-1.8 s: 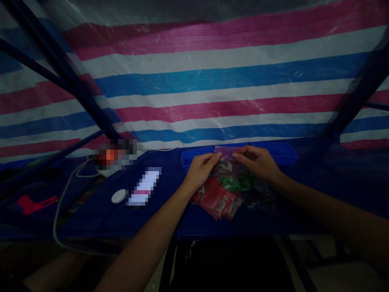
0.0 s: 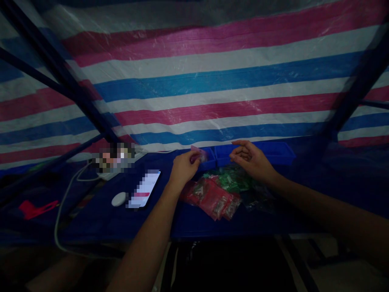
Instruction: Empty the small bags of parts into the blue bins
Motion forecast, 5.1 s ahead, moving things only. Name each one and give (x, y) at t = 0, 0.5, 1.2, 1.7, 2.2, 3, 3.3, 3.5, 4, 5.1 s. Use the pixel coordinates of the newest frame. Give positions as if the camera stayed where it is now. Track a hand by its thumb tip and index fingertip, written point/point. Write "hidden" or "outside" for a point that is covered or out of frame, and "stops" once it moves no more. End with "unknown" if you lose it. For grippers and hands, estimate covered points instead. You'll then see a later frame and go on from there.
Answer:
left hand: (200, 160)/(201, 153) (205, 159)/(201, 157) (217, 165)/(221, 160) (229, 171)/(230, 163) (228, 167)/(229, 157) (226, 164)/(224, 158) (230, 168)/(230, 158) (223, 163)/(228, 157) (224, 161)/(223, 153) (228, 167)/(232, 162)
right hand: (232, 157)/(233, 145) (231, 159)/(229, 149) (234, 163)/(231, 162) (234, 162)/(231, 158) (234, 164)/(234, 160) (235, 162)/(234, 153) (231, 172)/(225, 161) (231, 165)/(230, 157) (234, 159)/(233, 157) (232, 164)/(231, 156)

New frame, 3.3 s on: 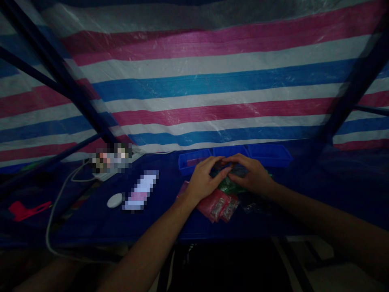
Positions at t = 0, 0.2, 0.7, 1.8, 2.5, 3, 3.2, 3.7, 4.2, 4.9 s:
small clear bluish zip bag: (227, 166) (225, 163) (226, 160) (227, 163) (223, 165) (222, 165) (231, 153) hidden hidden hidden
left hand: (229, 170)/(228, 160) (222, 165)/(227, 159) (223, 163)/(222, 155) (227, 169)/(231, 164) (223, 165)/(224, 158) (224, 168)/(220, 147) (219, 162)/(217, 150) (228, 175)/(229, 167) (225, 172)/(227, 168) (226, 170)/(228, 170)
right hand: (230, 174)/(224, 163) (230, 167)/(229, 159) (233, 161)/(232, 159) (231, 166)/(229, 158) (229, 170)/(227, 166) (230, 169)/(226, 166) (240, 153)/(238, 152) (239, 153)/(237, 152) (234, 168)/(228, 166) (231, 170)/(228, 162)

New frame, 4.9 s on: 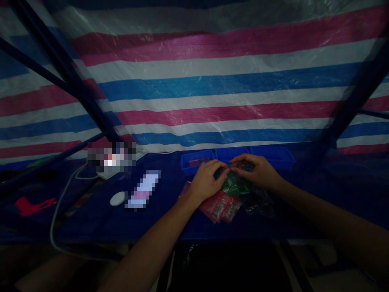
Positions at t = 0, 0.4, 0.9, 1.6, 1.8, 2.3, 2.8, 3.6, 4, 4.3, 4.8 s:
small clear bluish zip bag: (230, 168) (230, 168) (231, 166) (229, 170) (229, 170) (230, 170) (230, 170) (228, 162) (226, 164) (241, 145) hidden
left hand: (229, 171)/(230, 171) (229, 170)/(230, 170) (229, 166)/(230, 165) (227, 172)/(228, 169) (227, 172)/(228, 170) (229, 172)/(231, 169) (229, 171)/(229, 170) (230, 171)/(233, 164) (228, 169)/(222, 153) (220, 166)/(221, 151) (218, 166)/(223, 159)
right hand: (233, 171)/(230, 163) (233, 173)/(229, 164) (234, 168)/(234, 158) (232, 174)/(231, 165) (232, 172)/(231, 164) (233, 172)/(232, 164) (233, 171)/(232, 163) (233, 175)/(229, 173) (235, 166)/(227, 162) (247, 153)/(241, 140) (237, 168)/(232, 165)

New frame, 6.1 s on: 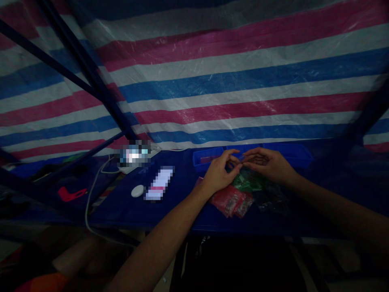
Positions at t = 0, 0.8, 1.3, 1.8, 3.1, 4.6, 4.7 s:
left hand: (242, 167)/(241, 153) (240, 167)/(241, 153) (241, 166)/(243, 151) (240, 164)/(245, 160) (243, 165)/(246, 151) (241, 162)/(243, 157) (241, 161)/(243, 159)

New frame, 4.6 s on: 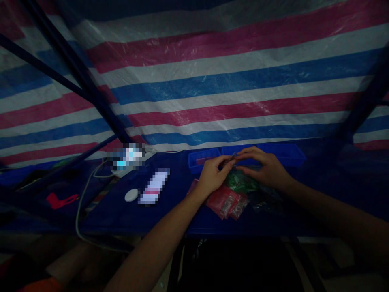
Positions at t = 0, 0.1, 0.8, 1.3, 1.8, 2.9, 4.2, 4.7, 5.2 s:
left hand: (236, 163)/(237, 158) (235, 163)/(238, 160) (237, 167)/(240, 167) (237, 167)/(239, 167) (236, 164)/(233, 152) (236, 167)/(237, 161) (236, 165)/(233, 154) (236, 164)/(231, 152) (235, 163)/(230, 151)
right hand: (241, 169)/(237, 160) (241, 166)/(239, 159) (241, 165)/(239, 160) (240, 167)/(238, 163) (245, 158)/(244, 155) (241, 163)/(239, 154) (240, 165)/(239, 155) (241, 162)/(241, 153) (241, 161)/(242, 153)

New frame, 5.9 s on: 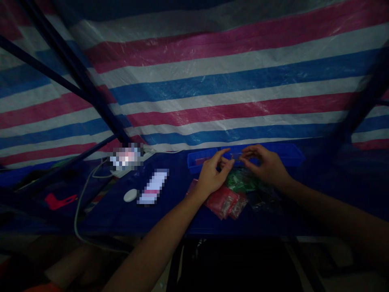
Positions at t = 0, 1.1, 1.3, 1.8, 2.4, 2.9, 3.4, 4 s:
small clear zip bag: (236, 159) (251, 146) hidden hidden hidden hidden hidden hidden
small red zip bag of parts: (218, 199) (218, 199) (218, 199) (218, 199) (218, 199) (220, 196) (247, 168) (234, 157)
left hand: (234, 163)/(233, 151) (235, 169)/(236, 167) (240, 176)/(240, 170) (243, 180)/(242, 173) (227, 159)/(233, 158) (227, 158)/(231, 155) (229, 160)/(238, 158) (231, 161)/(232, 159)
right hand: (242, 161)/(243, 153) (258, 143)/(256, 140) (260, 141)/(258, 139) (246, 156)/(244, 154) (236, 193)/(229, 185) (233, 196)/(225, 197) (245, 158)/(246, 156) (241, 162)/(241, 155)

